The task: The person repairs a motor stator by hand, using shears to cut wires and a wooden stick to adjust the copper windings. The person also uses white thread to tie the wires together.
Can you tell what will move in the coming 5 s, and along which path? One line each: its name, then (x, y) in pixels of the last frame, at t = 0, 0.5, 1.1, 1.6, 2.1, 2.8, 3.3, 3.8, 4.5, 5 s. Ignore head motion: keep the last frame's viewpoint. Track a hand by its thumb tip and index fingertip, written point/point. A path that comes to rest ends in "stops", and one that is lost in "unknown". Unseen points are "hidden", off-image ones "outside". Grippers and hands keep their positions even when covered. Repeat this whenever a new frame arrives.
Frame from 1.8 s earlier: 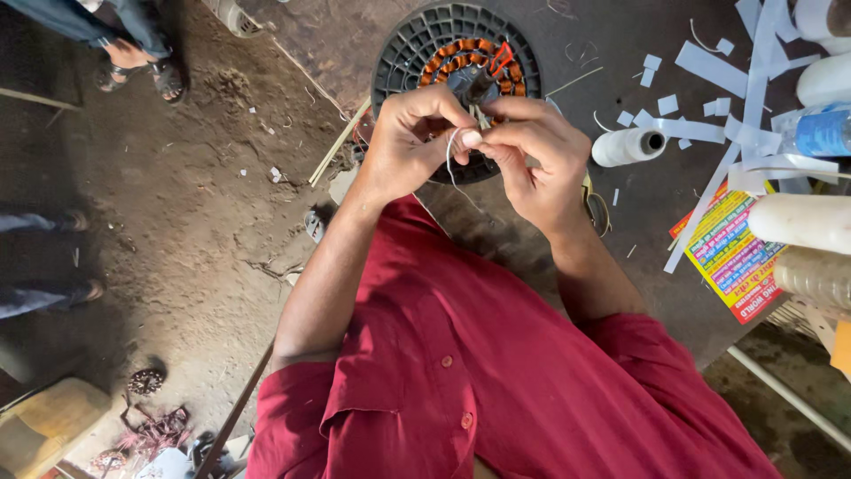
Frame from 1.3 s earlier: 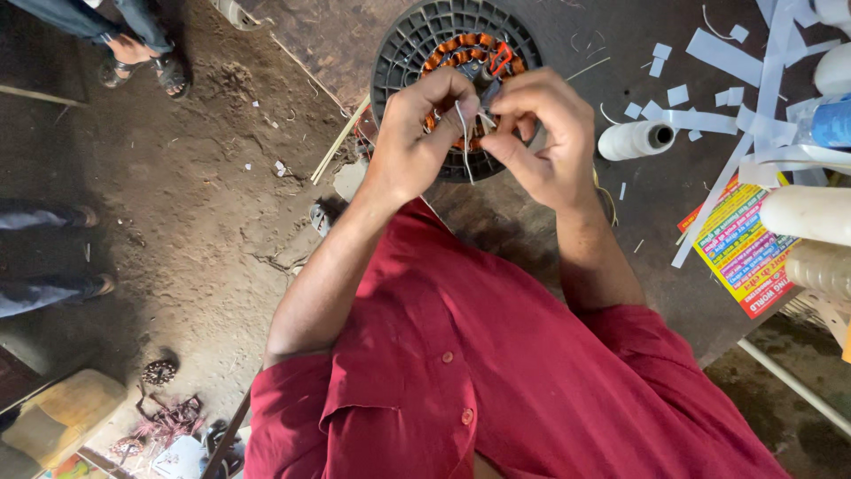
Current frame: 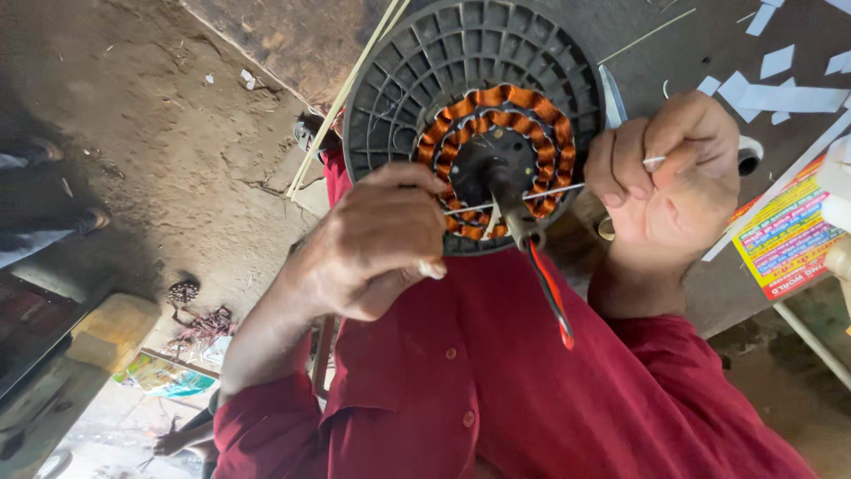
motor stator with copper windings: (495, 162) (494, 148) (494, 148) (494, 166) (499, 161) (505, 160) (507, 157) (512, 154) (531, 121) (501, 79)
piece of white thread: (532, 197) (462, 230) (398, 332) (373, 278) (374, 249) (397, 234) (374, 241) (364, 244) (399, 290) (413, 254)
left hand: (435, 254)/(436, 270) (402, 288)/(403, 267) (488, 295)/(469, 283) (479, 242)/(430, 155) (487, 237)/(433, 157) (481, 224)/(436, 153) (473, 231)/(436, 152) (473, 233)/(423, 151) (442, 233)/(388, 161) (447, 147)/outside
right hand: (696, 171)/(665, 177) (606, 243)/(597, 212) (516, 276)/(528, 268) (521, 219)/(544, 209) (520, 200)/(537, 195) (526, 207)/(550, 191) (501, 198)/(512, 190) (509, 200)/(524, 169) (541, 221)/(562, 192) (546, 173)/(573, 154)

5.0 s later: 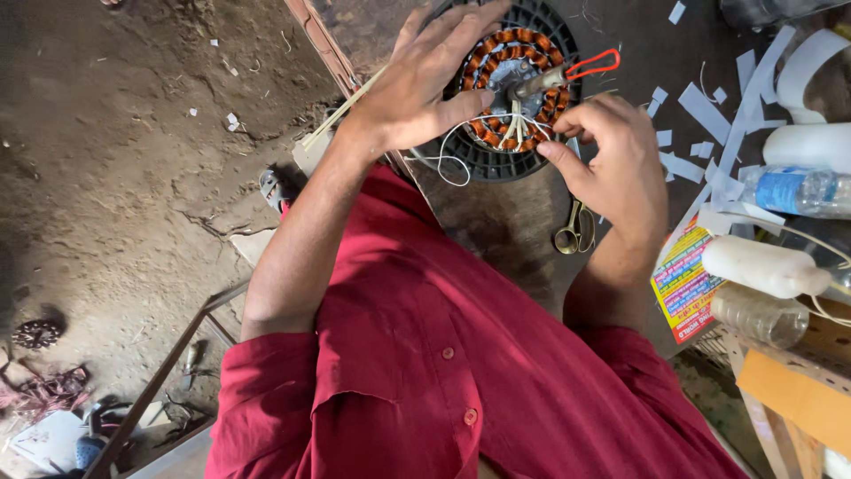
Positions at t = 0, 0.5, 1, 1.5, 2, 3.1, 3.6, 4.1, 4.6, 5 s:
piece of white thread: (492, 117) (529, 107) (529, 107) (529, 107) (509, 74) (546, 113) (552, 110) (534, 115) (524, 105) (540, 77)
left hand: (487, 108)/outside (459, 137)/(471, 43) (442, 172)/(438, 70) (463, 154)/(448, 61) (476, 126)/(473, 109) (495, 165)/(503, 150) (494, 158)/(502, 144) (477, 150)/(503, 124) (479, 161)/(505, 122) (464, 160)/(503, 123)

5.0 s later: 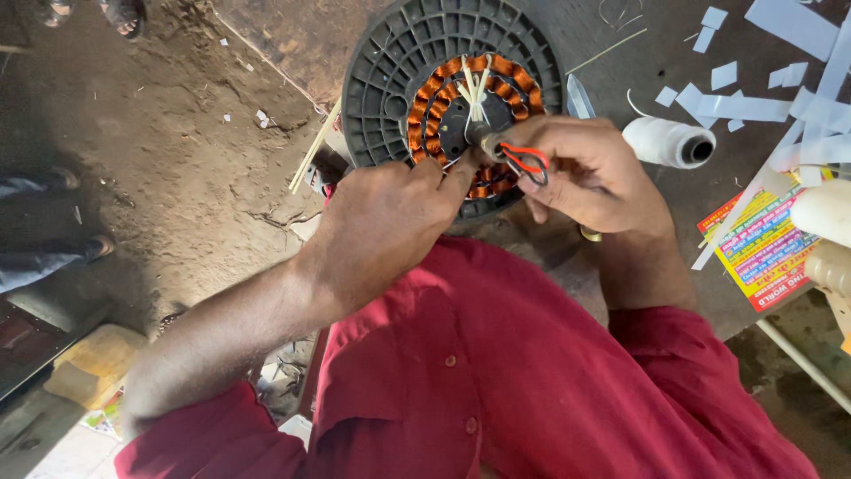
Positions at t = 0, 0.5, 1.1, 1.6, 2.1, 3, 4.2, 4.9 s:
piece of white thread: (469, 122) (483, 137) (511, 168) (467, 135) (474, 153) (475, 145) (479, 170) (484, 158)
left hand: (428, 196)/(468, 144) (472, 230)/(468, 220) (434, 213)/(449, 205) (462, 168)/(458, 164) (475, 177)/(476, 170) (470, 179)/(470, 166) (475, 175)/(479, 166) (413, 159)/(420, 158)
right hand: (535, 176)/(537, 177) (533, 167)/(540, 181) (554, 186)/(561, 193) (530, 166)/(532, 173) (466, 222)/(469, 222) (491, 154)/(489, 147) (476, 186)/(496, 185) (545, 168)/(555, 179)

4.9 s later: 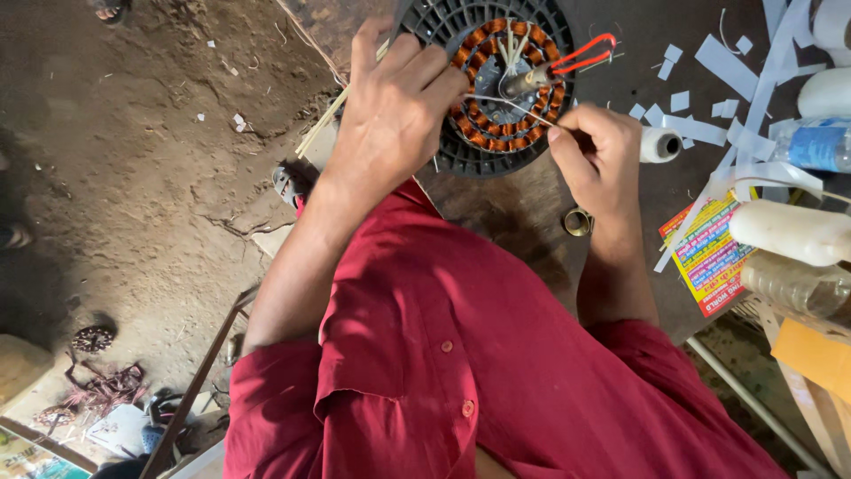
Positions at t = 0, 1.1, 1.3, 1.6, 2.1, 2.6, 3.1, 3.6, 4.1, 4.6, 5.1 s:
motor stator with copper windings: (507, 85) (507, 85) (532, 87) (545, 60) (544, 50) (536, 45) (528, 41) (543, 29) (543, 29) (595, 79) (588, 76)
piece of white thread: (507, 102) (526, 136) (526, 136) (500, 143) (441, 160) (548, 45) (551, 50) (487, 70) (718, 194) stops
brass-handled shears: (577, 213) (577, 213) (593, 170) (604, 166) (610, 211) (584, 189) (558, 141) (603, 172) (733, 213) (589, 183) (594, 93)
left hand: (443, 95)/(451, 93) (539, 184)/(514, 90) (574, 128)/(532, 34) (544, 76)/(545, 22) (524, 61)/(523, 51) (523, 59)/(515, 47) (522, 75)/(521, 60) (468, 83)/(478, 73) (642, 117)/(657, 86) outside/(655, 14) outside/(639, 28)
right hand: (554, 129)/(562, 141) (550, 269)/(541, 255) (591, 209)/(592, 200) (604, 206)/(617, 190) (665, 272)/(606, 262) (634, 236)/(591, 250) (600, 180)/(536, 190) (600, 242)/(577, 195) (731, 325)/(692, 228) (694, 263)/(580, 234) (676, 231)/(576, 157)

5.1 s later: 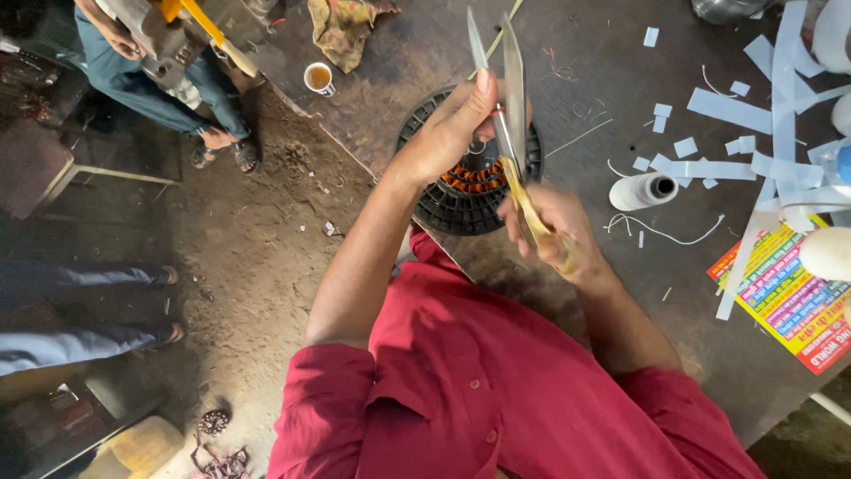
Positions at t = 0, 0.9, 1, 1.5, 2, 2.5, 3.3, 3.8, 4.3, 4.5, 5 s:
motor stator with copper windings: (476, 154) (479, 137) stops
brass-handled shears: (511, 168) (539, 161) (532, 151) (533, 145) (546, 134) (556, 164) (548, 130) (582, 131) (541, 143) (540, 141) (545, 121)
left hand: (483, 77)/(513, 120) (498, 102)/(500, 99) (499, 103)/(502, 98) (497, 96)/(470, 102) (500, 99)/(462, 109) (505, 99)/(508, 92) (503, 113)/(513, 102) (492, 97)/(490, 80) (504, 108)/(511, 95) (499, 107)/(511, 91) (496, 101)/(501, 82)
right hand: (557, 248)/(501, 214) (514, 216)/(548, 192) (506, 203)/(541, 185) (505, 189)/(541, 178) (521, 173)/(560, 168) (531, 223)/(564, 188) (527, 159)/(561, 151) (570, 204)/(565, 170) (513, 208)/(570, 193) (510, 199)/(568, 189) (520, 170)/(558, 153)

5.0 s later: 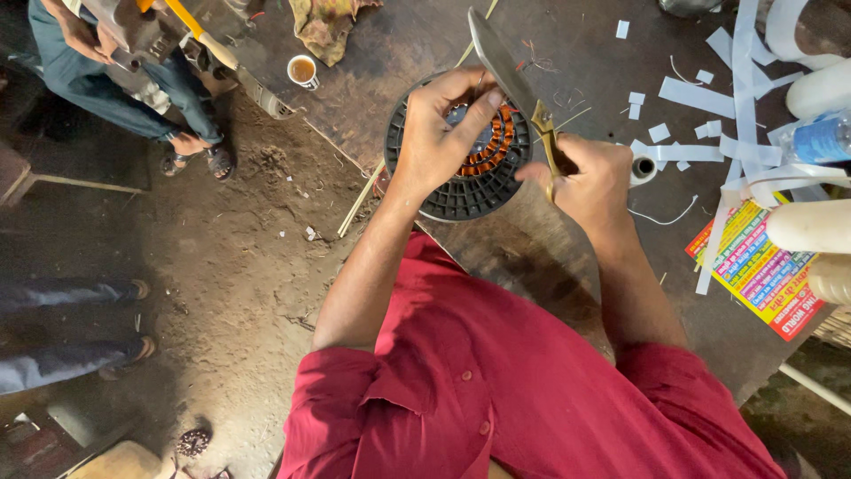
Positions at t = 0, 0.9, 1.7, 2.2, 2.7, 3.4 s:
brass-handled shears: (541, 120) (543, 128) (545, 226) (528, 227) (539, 214) hidden
small white cup of tea: (303, 72) (303, 72) (303, 72) (303, 72) (303, 72) (323, 93)
left hand: (495, 100)/(499, 81) (492, 124)/(500, 107) (508, 64)/(513, 42) (280, 167)/(286, 158) (386, 335)/(363, 325) (379, 332)/(362, 332)
right hand: (516, 169)/(554, 152) (519, 167)/(567, 157) (532, 254)/(558, 248) (524, 261)/(537, 241) (339, 148)/(349, 105) (313, 102)/(316, 74)

